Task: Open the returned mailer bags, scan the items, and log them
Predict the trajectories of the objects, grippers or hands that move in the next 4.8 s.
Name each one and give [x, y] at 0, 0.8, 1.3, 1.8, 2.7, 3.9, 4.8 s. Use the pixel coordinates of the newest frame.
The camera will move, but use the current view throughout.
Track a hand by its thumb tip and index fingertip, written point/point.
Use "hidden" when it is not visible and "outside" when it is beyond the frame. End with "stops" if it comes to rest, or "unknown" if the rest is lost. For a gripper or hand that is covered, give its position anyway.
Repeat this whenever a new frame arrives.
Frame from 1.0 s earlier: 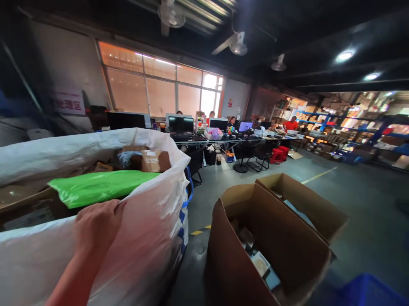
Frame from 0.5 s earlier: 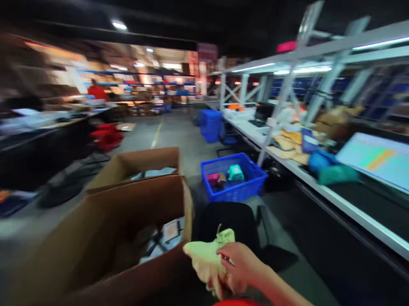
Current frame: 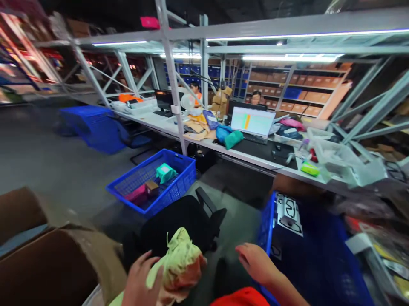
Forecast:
green plastic mailer bag: [233, 139] [233, 139] [233, 139] [233, 139] [233, 138] [241, 146] [245, 146]
black computer mouse: [278, 147] [278, 147] [278, 147] [278, 147] [276, 145] [273, 141] [273, 138]
right hand: [242, 257]/[235, 254] [281, 200]/[275, 198] unknown

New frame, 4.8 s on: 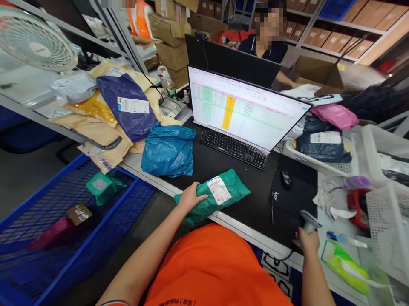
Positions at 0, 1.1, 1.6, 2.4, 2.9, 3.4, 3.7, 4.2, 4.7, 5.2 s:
green plastic mailer bag: [214, 196] [210, 199] [212, 197] [211, 194] [212, 195] [214, 194] [216, 195] [220, 203] [222, 199] [222, 198]
gray handheld barcode scanner: [309, 224] [227, 198] [292, 207] [317, 216] stops
left hand: [206, 196]/[200, 186] [204, 207]/[195, 195] [199, 211]/[198, 204] [202, 210]/[206, 198] [202, 208]/[208, 199] [202, 207]/[205, 204] [204, 207]/[209, 204] [207, 213]/[205, 217] [210, 213]/[201, 216] [202, 201]/[203, 204]
right hand: [297, 223]/[303, 224] [231, 211]/[229, 208] [283, 212]/[288, 213] [286, 181]/[294, 175] [283, 180]/[285, 174] [283, 180]/[287, 174] [251, 190]/[244, 186] [210, 214]/[205, 213] [207, 215]/[209, 217] [209, 202]/[210, 203]

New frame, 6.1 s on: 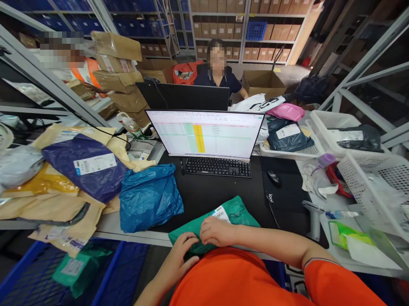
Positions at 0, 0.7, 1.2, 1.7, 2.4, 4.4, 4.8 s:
green plastic mailer bag: [216, 223] [221, 227] [198, 229] [199, 233] [214, 244] [185, 222] [181, 227]
white and cream Sbeauty pouch: hidden hidden hidden hidden [209, 245] [277, 191] [292, 183]
left hand: [197, 253]/[200, 244] [213, 262]/[211, 260] [198, 258]/[189, 251] unknown
right hand: [203, 245]/[204, 247] [212, 260]/[215, 258] [203, 249]/[197, 246] [202, 254]/[206, 239] [241, 222]/[248, 221] [329, 171]/[289, 162] [308, 160]/[289, 156]

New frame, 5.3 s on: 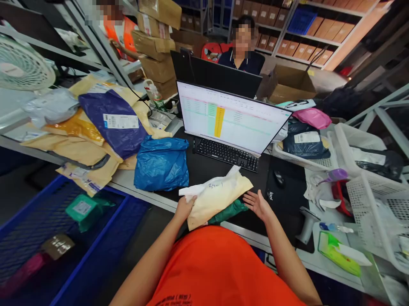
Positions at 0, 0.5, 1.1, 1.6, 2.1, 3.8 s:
white and cream Sbeauty pouch: [216, 196] [217, 194] [212, 193] [211, 195] [211, 195] [202, 197]
left hand: [200, 194]/[197, 197] [195, 194]/[196, 195] [193, 195]/[194, 200] [201, 207]/[197, 201] [204, 206]/[199, 201] [202, 204]/[207, 201]
right hand: [258, 187]/[245, 192] [253, 189]/[252, 189] [221, 205]/[226, 190] unknown

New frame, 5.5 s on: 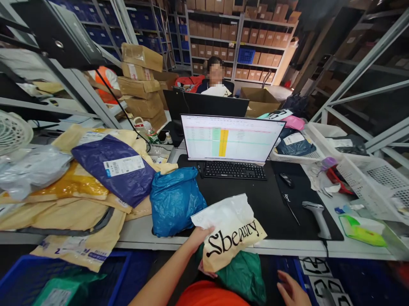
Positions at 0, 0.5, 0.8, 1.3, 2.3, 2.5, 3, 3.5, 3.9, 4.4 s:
white and cream Sbeauty pouch: [228, 231] [234, 225] [231, 222] [233, 223] [231, 224] [232, 223] [224, 220] [249, 198] [246, 202] [243, 207]
left hand: [216, 228]/[215, 221] [214, 215]/[209, 215] [213, 211]/[208, 215] [211, 213]/[207, 216] [213, 214]/[207, 217] [213, 213]/[208, 217] [208, 214]/[204, 220] [266, 205]/[257, 202] [242, 209]/[236, 209] [218, 213]/[209, 213]
right hand: [280, 275]/[278, 265] [284, 182]/[289, 177] [283, 181]/[286, 175] stops

